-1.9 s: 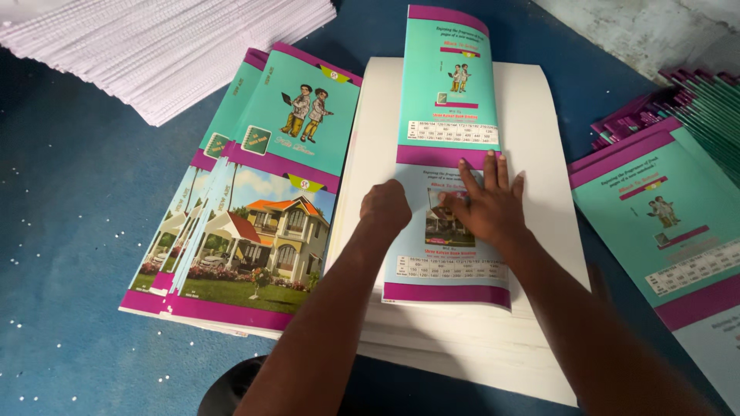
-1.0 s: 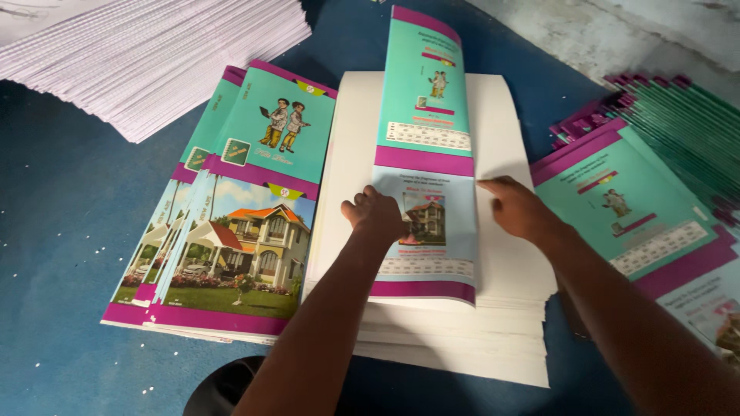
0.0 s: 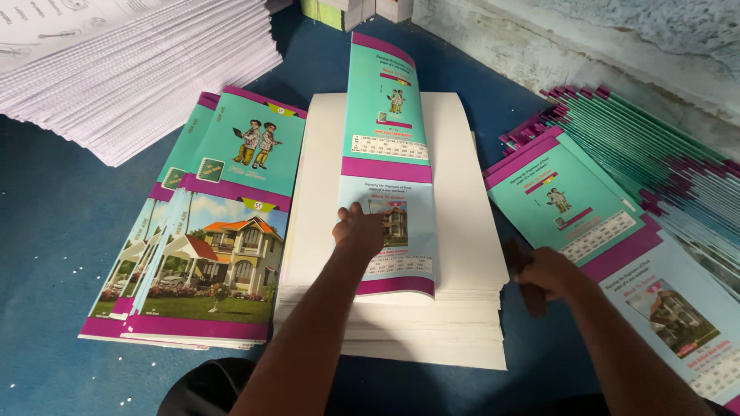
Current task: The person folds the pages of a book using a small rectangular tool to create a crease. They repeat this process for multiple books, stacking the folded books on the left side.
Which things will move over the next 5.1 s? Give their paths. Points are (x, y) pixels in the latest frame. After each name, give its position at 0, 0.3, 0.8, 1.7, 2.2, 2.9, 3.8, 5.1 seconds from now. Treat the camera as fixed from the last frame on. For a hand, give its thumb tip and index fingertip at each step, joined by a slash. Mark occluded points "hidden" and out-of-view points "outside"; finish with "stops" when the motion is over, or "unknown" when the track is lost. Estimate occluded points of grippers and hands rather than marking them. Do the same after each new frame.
teal and purple printed book cover: (386, 171) (387, 171) (388, 172) (389, 183) (389, 186) (391, 191) (389, 186) (387, 172)
small brown rectangular creasing tool: (525, 277) (498, 229) (430, 234) (419, 166) (421, 133) (427, 109) (423, 145) (431, 214)
left hand: (376, 235)/(376, 223) (383, 240)/(380, 221) (400, 261)/(380, 219) (401, 271)/(388, 210) (400, 275)/(387, 215) (396, 267)/(390, 224) (402, 262)/(389, 213) (400, 253)/(384, 201)
right hand: (513, 275)/(525, 264) (503, 243)/(496, 222) (445, 246)/(427, 221) (434, 178)/(420, 158) (433, 147)/(427, 127) (425, 112)/(437, 108) (433, 159)/(430, 143) (443, 230)/(433, 209)

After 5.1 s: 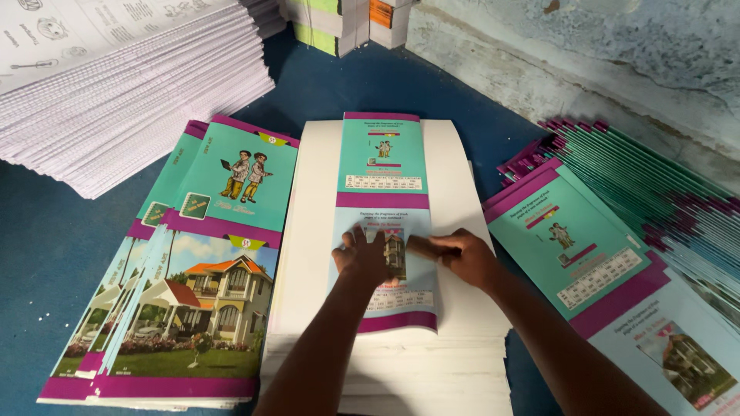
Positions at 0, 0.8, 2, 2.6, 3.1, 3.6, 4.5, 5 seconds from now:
teal and purple printed book cover: (383, 201) (382, 200) (370, 201) (340, 191) (273, 187) (227, 207) (224, 224) (227, 225)
teal and purple printed book cover: (453, 211) (453, 211) (453, 211) (453, 211) (398, 224) (386, 223) (384, 225) (391, 221)
small brown rectangular creasing tool: (430, 248) (441, 314) (538, 336) hidden hidden hidden (537, 332) (537, 332)
left hand: (397, 286)/(380, 231) (395, 282)/(378, 232) (398, 270)/(393, 270) (329, 226)/(326, 225) (230, 212)/(225, 215) (160, 254)/(156, 257) (190, 268)/(173, 248) (294, 252)/(293, 252)
right hand: (441, 261)/(430, 239) (455, 322)/(436, 303) (536, 327)/(541, 321) (477, 280)/(494, 282) (477, 281)/(492, 275) (473, 278)/(499, 266) (488, 261)/(499, 250) (501, 269)/(506, 250)

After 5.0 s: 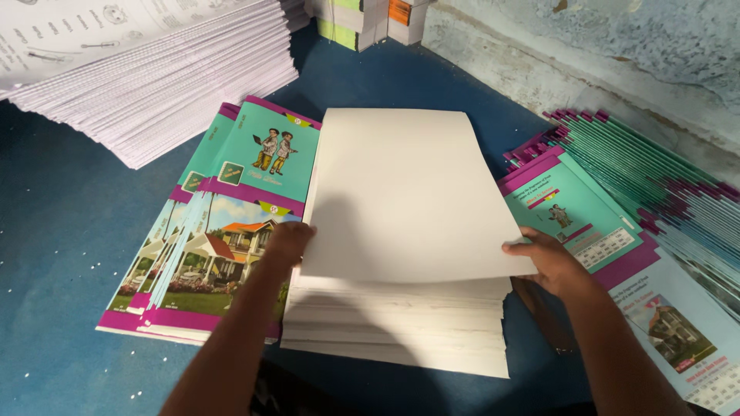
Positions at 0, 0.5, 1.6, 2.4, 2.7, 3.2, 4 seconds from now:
teal and purple printed book cover: (405, 192) (416, 200) (422, 186) (378, 152) (367, 155) (355, 169) (349, 174)
left hand: (313, 227)/(311, 228) (323, 251)/(317, 237) (388, 222)/(379, 233) (376, 224)/(371, 231) (368, 222)/(365, 227) (360, 238)/(347, 231) (346, 234)/(344, 228)
right hand: (503, 247)/(509, 232) (504, 235)/(511, 232) (400, 270)/(415, 263) (422, 199)/(434, 180) (414, 200)/(433, 168) (399, 212)/(419, 179) (392, 216)/(412, 185)

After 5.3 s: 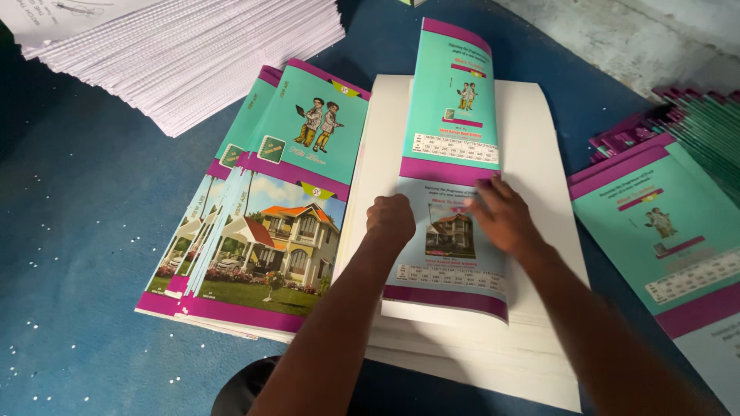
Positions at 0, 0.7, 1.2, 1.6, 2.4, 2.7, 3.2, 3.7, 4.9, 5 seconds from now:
small brown rectangular creasing tool: (631, 331) (631, 331) (640, 310) (562, 250) (507, 185) (502, 157) (499, 120) (496, 94) (494, 149) (493, 160)
left hand: (405, 220)/(399, 212) (425, 230)/(432, 208) (453, 259)/(430, 206) (451, 258)/(428, 211) (452, 266)/(452, 211) (452, 269)/(453, 212) (457, 273)/(453, 213) (451, 273)/(450, 219) (453, 269)/(451, 213) (453, 268)/(447, 207)
right hand: (467, 204)/(478, 180) (596, 313)/(606, 303) (597, 293)/(606, 278) (540, 253)/(519, 218) (503, 203)/(488, 180) (500, 176)/(484, 153) (502, 140)/(495, 119) (489, 103)/(496, 95) (495, 162)/(487, 144) (494, 171)/(486, 154)

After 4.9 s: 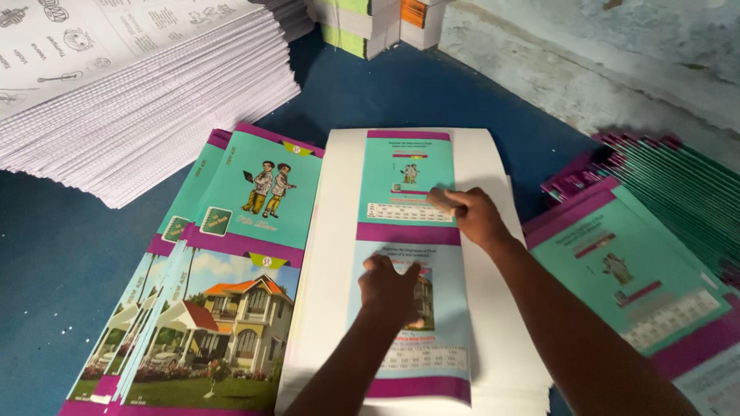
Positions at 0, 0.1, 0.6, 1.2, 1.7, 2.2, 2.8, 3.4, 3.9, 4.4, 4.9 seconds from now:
teal and purple printed book cover: (408, 235) (407, 234) (408, 230) (406, 219) (406, 218) (405, 215) (398, 221) (386, 217) (317, 205) (257, 212) (255, 231)
teal and purple printed book cover: (330, 243) (330, 243) (330, 243) (330, 243) (330, 243) (330, 243) (330, 243) (330, 243) (420, 240) stops
small brown rectangular creasing tool: (447, 202) (447, 213) (456, 260) (463, 276) (472, 345) (487, 378) (591, 396) (599, 407) stops
left hand: (420, 326)/(414, 264) (421, 325)/(410, 259) (417, 321)/(407, 256) (420, 303)/(406, 246) (420, 301)/(406, 244) (429, 288)/(416, 254) (446, 306)/(428, 257) (402, 289)/(400, 275) (300, 249)/(310, 235) (205, 267)/(220, 241) (190, 296)/(190, 265)
right hand: (455, 207)/(446, 190) (455, 217)/(446, 200) (461, 262)/(449, 240) (467, 281)/(456, 258) (483, 338)/(460, 321) (499, 369)/(474, 348) (576, 374)/(566, 352) (534, 310)/(552, 304) (517, 314)/(535, 306) (520, 317)/(534, 317) (514, 313)/(537, 299)

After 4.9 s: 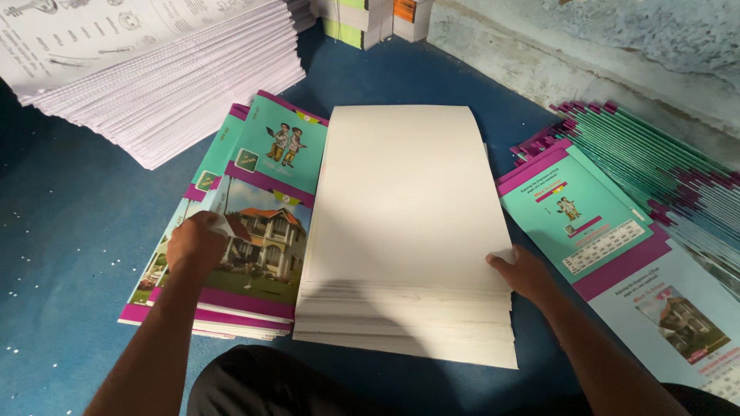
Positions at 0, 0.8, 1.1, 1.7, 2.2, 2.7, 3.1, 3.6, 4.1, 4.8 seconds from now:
teal and purple printed book cover: (405, 195) (412, 189) (413, 183) (425, 197) (424, 199) (412, 170) (394, 149) (370, 149) (360, 161) (356, 166)
left hand: (217, 239)/(215, 215) (315, 238)/(301, 220) (320, 228)/(305, 220) (337, 254)/(327, 233) (349, 258)/(338, 242) (387, 228)/(383, 229) (387, 225)/(387, 230) (370, 225)/(366, 235) (364, 243)/(343, 231) (346, 240)/(341, 231)
right hand: (487, 257)/(508, 249) (508, 235)/(509, 228) (518, 234)/(516, 222) (508, 244)/(515, 224) (451, 248)/(476, 218) (400, 268)/(424, 229) (372, 263)/(391, 223) (411, 203)/(430, 169) (393, 215)/(416, 180) (390, 222)/(410, 183)

